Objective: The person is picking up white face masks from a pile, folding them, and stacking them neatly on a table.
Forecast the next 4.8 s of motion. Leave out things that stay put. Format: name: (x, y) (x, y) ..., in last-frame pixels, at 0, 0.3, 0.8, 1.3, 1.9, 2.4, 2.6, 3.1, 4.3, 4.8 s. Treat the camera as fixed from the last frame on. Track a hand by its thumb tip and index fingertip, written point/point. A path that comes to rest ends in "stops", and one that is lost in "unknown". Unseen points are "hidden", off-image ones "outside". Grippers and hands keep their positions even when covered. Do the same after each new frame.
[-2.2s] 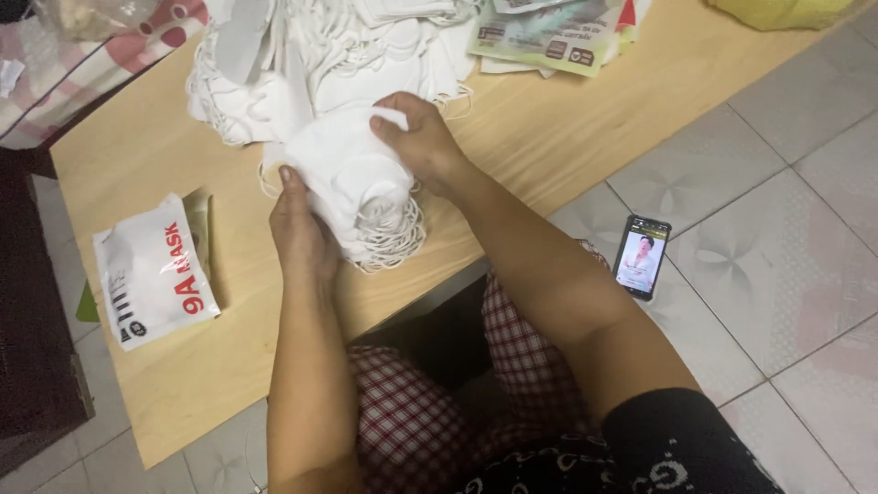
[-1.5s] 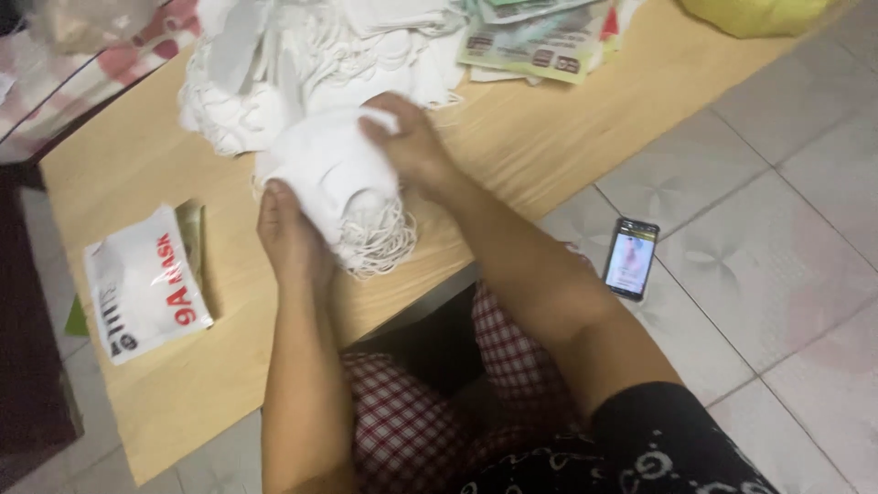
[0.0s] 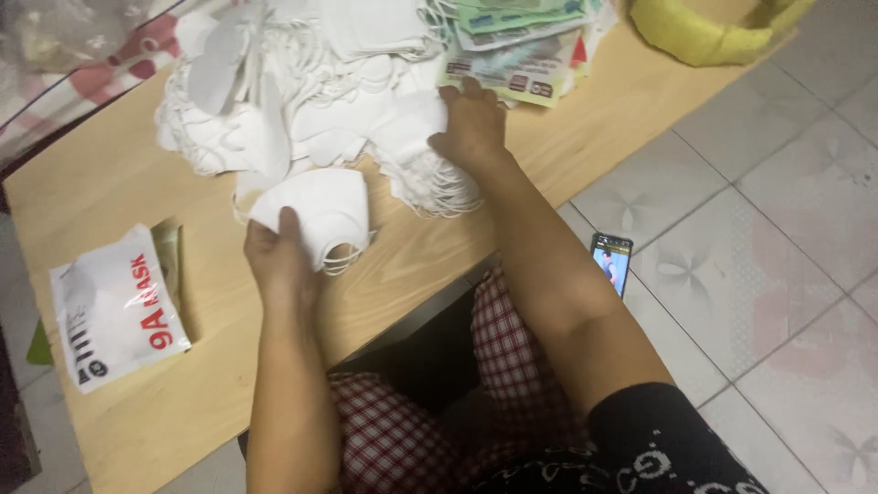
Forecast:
stack of white face masks: (318, 217) (311, 219) (315, 226) (302, 232) (283, 227) (296, 228) (297, 218) (303, 217) (306, 232) (301, 230)
white face mask: (412, 130) (387, 119) (311, 213) (291, 220) (299, 163) (285, 215) (290, 210) (297, 211) hidden hidden
white face mask: hidden hidden hidden hidden hidden hidden (432, 129) (404, 136) (299, 218) (293, 216)
left hand: (285, 209)/(283, 200) (275, 221)/(216, 192) (256, 194)/(270, 195) (257, 204)/(270, 196) (246, 220)/(248, 210) (278, 214)/(256, 214) (268, 220)/(230, 191) (278, 219)/(275, 203) (287, 210)/(278, 196) (279, 206)/(274, 188)
right hand: (434, 140)/(443, 90) (414, 96)/(415, 84) (320, 177)/(317, 159) (310, 193)/(298, 185) (336, 138)/(333, 132) (311, 182)/(307, 176) (345, 151)/(327, 135) (431, 157)/(417, 135) (313, 204)/(306, 206) (305, 192)/(306, 173)

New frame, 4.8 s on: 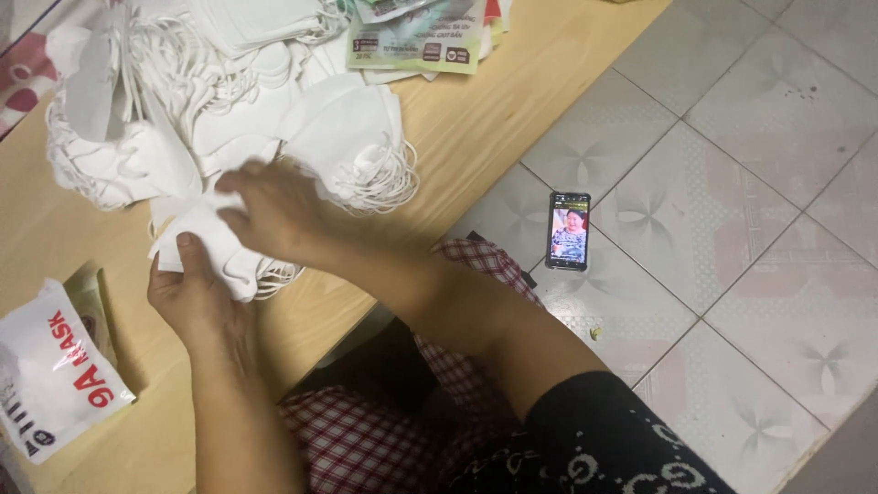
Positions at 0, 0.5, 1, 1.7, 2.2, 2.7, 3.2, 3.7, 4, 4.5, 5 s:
stack of white face masks: (224, 254) (230, 251) (229, 237) (229, 230) (230, 234) (231, 235) (234, 236) (245, 242) (245, 241) (243, 233) (253, 239)
white face mask: (209, 242) (223, 237) (219, 220) (222, 221) hidden hidden hidden hidden hidden hidden hidden
white face mask: hidden hidden hidden hidden hidden (320, 126) (321, 129) (238, 223) (239, 234) (237, 226) (249, 232)
left hand: (190, 234)/(180, 215) (189, 233)/(179, 221) (196, 233)/(138, 220) (210, 234)/(197, 220) (213, 237)/(197, 223) (214, 237)/(200, 223) (212, 236)/(203, 221) (191, 215)/(208, 212) (229, 226)/(196, 219) (209, 238)/(169, 212) (219, 237)/(216, 214)
right hand: (221, 211)/(219, 189) (242, 188)/(246, 184) (235, 192)/(238, 166) (349, 136)/(336, 128) (360, 147)/(341, 117) (348, 144)/(350, 89) (360, 103)/(339, 90) (255, 183)/(254, 163) (253, 180)/(255, 138) (337, 130)/(353, 103) (345, 123)/(352, 110)

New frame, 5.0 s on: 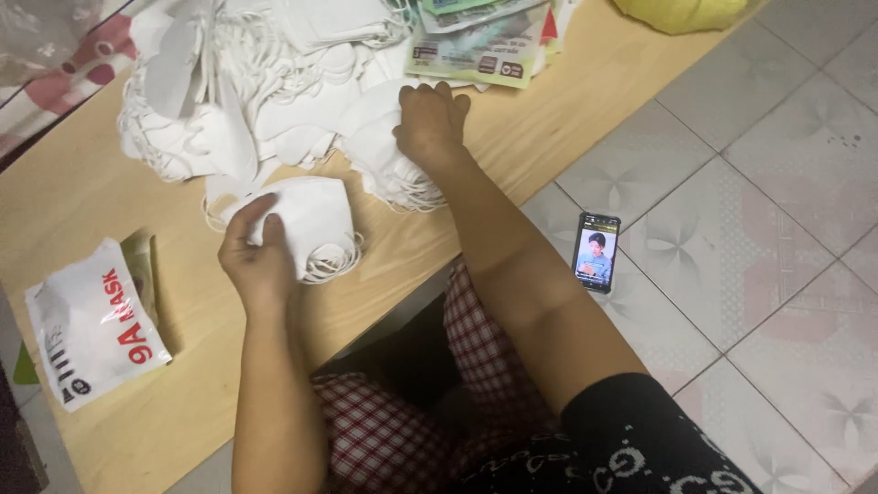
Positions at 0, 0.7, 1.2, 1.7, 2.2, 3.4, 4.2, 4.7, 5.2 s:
stack of white face masks: (302, 226) (310, 232) (302, 224) (302, 224) (297, 230) (306, 231) (324, 232) stops
white face mask: (381, 130) (302, 217) (293, 215) hidden hidden hidden hidden hidden hidden
white face mask: hidden hidden (395, 127) (344, 113) (282, 216) (300, 224) hidden hidden hidden
white face mask: hidden hidden hidden hidden (405, 140) (372, 132) (313, 209) stops
left hand: (271, 221)/(272, 199) (247, 202)/(270, 205) (276, 213)/(220, 185) (270, 219)/(275, 201) (271, 214)/(261, 194) (276, 217)/(270, 206) (266, 207)/(283, 202) (260, 207)/(284, 200) (274, 202)/(286, 194)
right hand: (398, 127)/(406, 115) (311, 180)/(310, 165) (415, 106)/(443, 60) (374, 86)/(375, 76) (292, 182)/(293, 170) (401, 90)/(395, 87) (335, 158)/(330, 154) stops

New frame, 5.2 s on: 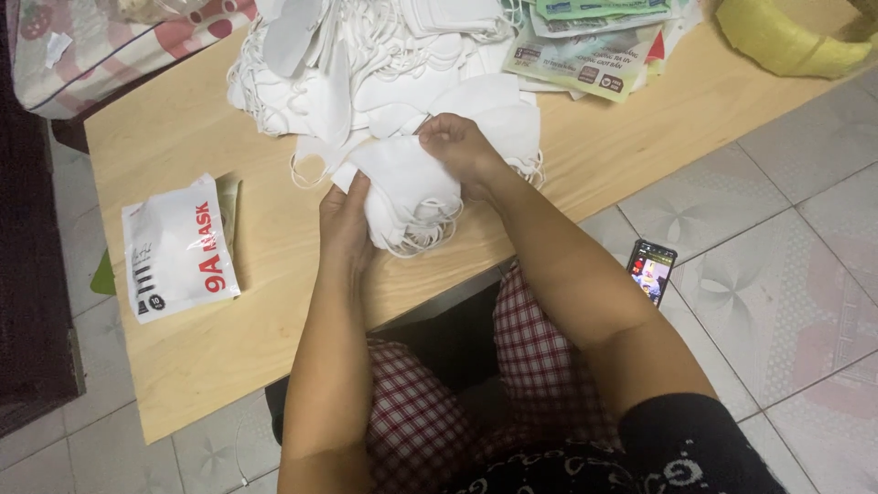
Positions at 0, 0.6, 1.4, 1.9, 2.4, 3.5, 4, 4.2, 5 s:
stack of white face masks: (401, 196) (388, 191) (397, 209) (397, 195) (393, 188) (377, 199) (374, 193) (376, 190) (379, 198)
white face mask: hidden hidden hidden (474, 112) (478, 116) (362, 188) (360, 178) hidden hidden
white face mask: hidden hidden hidden hidden hidden hidden (466, 112) (462, 113) (370, 186)
left hand: (367, 162)/(376, 159) (335, 174)/(328, 166) (381, 176)/(375, 169) (379, 172)/(375, 164) (368, 167)/(359, 160) (360, 182)/(347, 163) (354, 179)/(296, 155) (351, 179)/(339, 158) (354, 182)/(324, 153)
right hand: (420, 136)/(416, 135) (434, 144)/(431, 120) (389, 163)/(389, 142) (489, 141)/(514, 111) (492, 138)/(517, 96) (424, 121)/(424, 107) (492, 142)/(477, 122) (490, 121)/(470, 99) (408, 136)/(408, 130)

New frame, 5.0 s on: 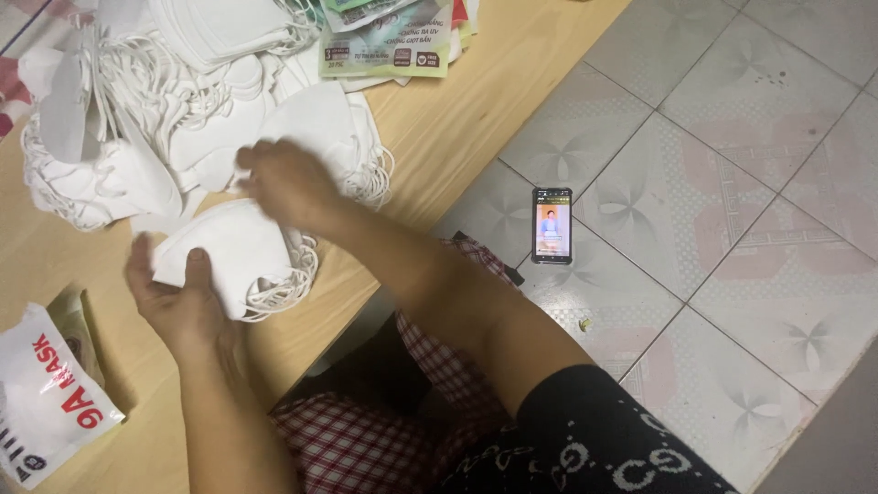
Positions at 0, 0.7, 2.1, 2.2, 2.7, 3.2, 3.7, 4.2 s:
white face mask: hidden (296, 127) (223, 243) (224, 243) hidden hidden hidden hidden
white face mask: hidden hidden hidden (301, 149) (288, 145) (217, 251) (235, 248) hidden
left hand: (196, 255)/(143, 239) (199, 251)/(192, 242) (200, 252)/(180, 231) (203, 251)/(165, 237) (199, 252)/(194, 238) (190, 234)/(195, 231) (194, 237)/(195, 232) (194, 242)/(179, 247)
right hand: (240, 185)/(241, 175) (337, 146)/(321, 137) (339, 151)/(323, 139) (336, 147)/(323, 138) (323, 133)/(310, 124) (231, 245)/(219, 241) (332, 142)/(323, 133) (322, 145)/(311, 129)

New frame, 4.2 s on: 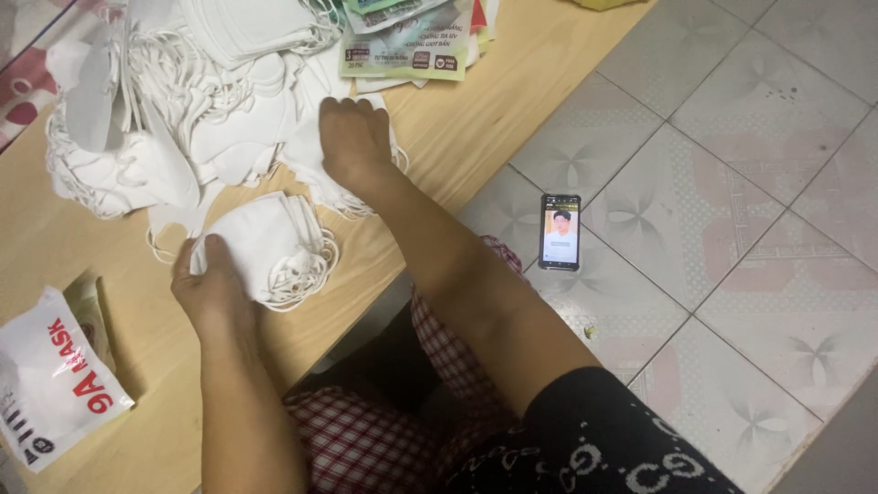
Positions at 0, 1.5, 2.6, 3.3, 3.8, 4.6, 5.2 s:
white face mask: (310, 144) (229, 229) hidden hidden hidden hidden hidden
white face mask: hidden (312, 150) (238, 243) (247, 236) (242, 229) hidden hidden
white face mask: hidden hidden hidden hidden (313, 147) (310, 151) (234, 239)
left hand: (215, 232)/(200, 236) (205, 243)/(170, 236) (209, 244)/(184, 239) (226, 240)/(207, 222) (216, 245)/(200, 230) (215, 239)/(208, 230) (209, 230)/(220, 222)
right hand: (342, 143)/(332, 126) (355, 159)/(336, 145) (228, 205)/(233, 155) (225, 202)/(220, 184) (337, 164)/(325, 148) (334, 158)/(329, 155) (242, 235)/(237, 231)

